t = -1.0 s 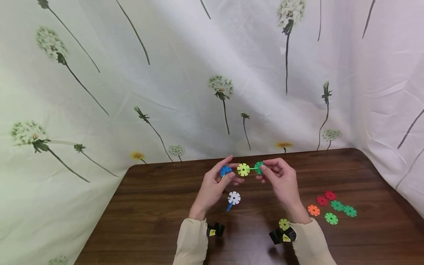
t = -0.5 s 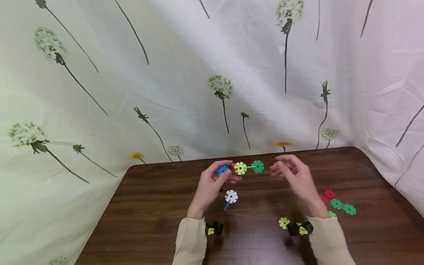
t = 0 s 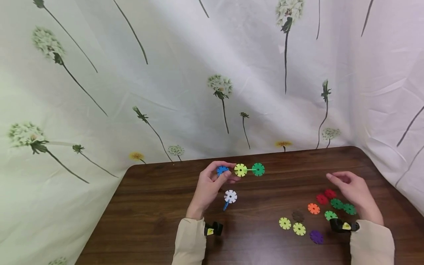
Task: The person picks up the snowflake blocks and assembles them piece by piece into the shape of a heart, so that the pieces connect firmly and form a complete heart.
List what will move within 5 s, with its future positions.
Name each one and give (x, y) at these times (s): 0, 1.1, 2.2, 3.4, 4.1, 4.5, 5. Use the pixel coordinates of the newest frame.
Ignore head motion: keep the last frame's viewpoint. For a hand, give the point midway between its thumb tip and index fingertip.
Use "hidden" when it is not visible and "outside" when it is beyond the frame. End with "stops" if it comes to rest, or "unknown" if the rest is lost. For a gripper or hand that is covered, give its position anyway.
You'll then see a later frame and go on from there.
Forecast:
red snowflake block: (330, 194) (330, 193) (318, 172) (271, 170) (268, 168) (267, 170) (266, 172)
right hand: (320, 175) (324, 194) (312, 173) (265, 169) (263, 171) (259, 174) (256, 176)

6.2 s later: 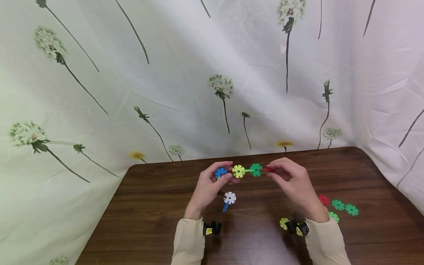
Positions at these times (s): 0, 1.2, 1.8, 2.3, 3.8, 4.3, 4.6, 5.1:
red snowflake block: (324, 200) (323, 199) (323, 199) (324, 193) (278, 167) stops
right hand: (259, 172) (316, 198) (316, 200) (317, 192) (271, 165) stops

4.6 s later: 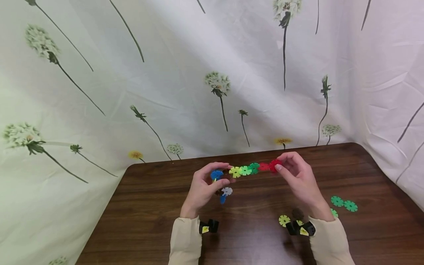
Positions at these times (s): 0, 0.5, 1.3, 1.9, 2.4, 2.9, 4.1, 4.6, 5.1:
chain of interlocked snowflake blocks: (235, 172) (234, 172) (235, 171) (235, 169) (232, 169) (239, 181) (238, 187) stops
red snowflake block: (264, 168) (264, 169) (264, 167) (263, 165) (253, 160) (255, 175) (252, 175) stops
red snowflake block: (275, 166) (273, 167) (271, 165) (270, 164) (259, 159) (260, 173) (256, 172) stops
yellow snowflake block: (284, 220) (284, 220) (284, 220) (284, 220) (284, 220) (285, 221) (264, 216) (253, 225) (250, 224)
left hand: (220, 173) (220, 173) (221, 171) (220, 168) (219, 168) (225, 180) (223, 190) (235, 205) (237, 207)
right hand: (269, 163) (266, 164) (264, 164) (266, 161) (274, 182) (272, 221) (254, 214) (244, 222) (242, 222)

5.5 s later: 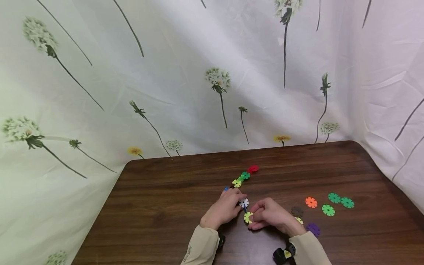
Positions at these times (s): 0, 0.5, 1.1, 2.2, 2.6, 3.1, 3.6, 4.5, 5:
brown snowflake block: (297, 211) (297, 211) (297, 211) (295, 211) (295, 210) (290, 206) (267, 205) (257, 213) (256, 213)
left hand: (236, 201) (236, 201) (237, 200) (236, 201) (236, 201) (236, 201) (236, 200) (241, 220) (241, 220)
right hand: (242, 216) (243, 213) (242, 213) (288, 208) (288, 209) (284, 206) (260, 203) (252, 212) (249, 213)

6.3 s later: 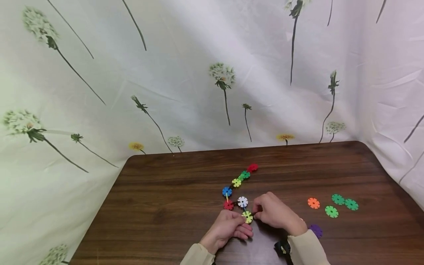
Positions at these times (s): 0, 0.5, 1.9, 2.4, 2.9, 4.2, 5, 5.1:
yellow snowflake block: hidden hidden (294, 217) (274, 210) (265, 211) (263, 213) stops
right hand: (247, 215) (246, 213) (286, 219) (266, 208) (257, 208) (254, 210) (251, 209) (250, 209)

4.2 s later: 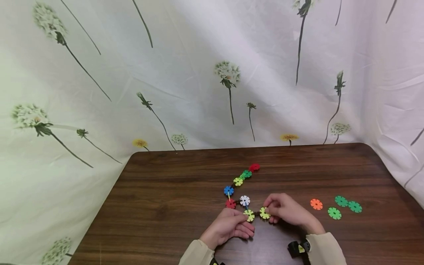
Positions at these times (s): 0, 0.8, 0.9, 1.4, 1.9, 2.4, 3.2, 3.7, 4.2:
orange snowflake block: (316, 205) (316, 205) (316, 205) (316, 204) (315, 203) (317, 204) (275, 204) (270, 205) (268, 206)
left hand: (242, 219) (242, 218) (241, 218) (241, 218) (241, 218) (241, 218) (239, 221) (259, 227) (258, 220)
right hand: (256, 209) (253, 208) (252, 208) (277, 195) (299, 203) (304, 204) (267, 204) (261, 204) (260, 206)

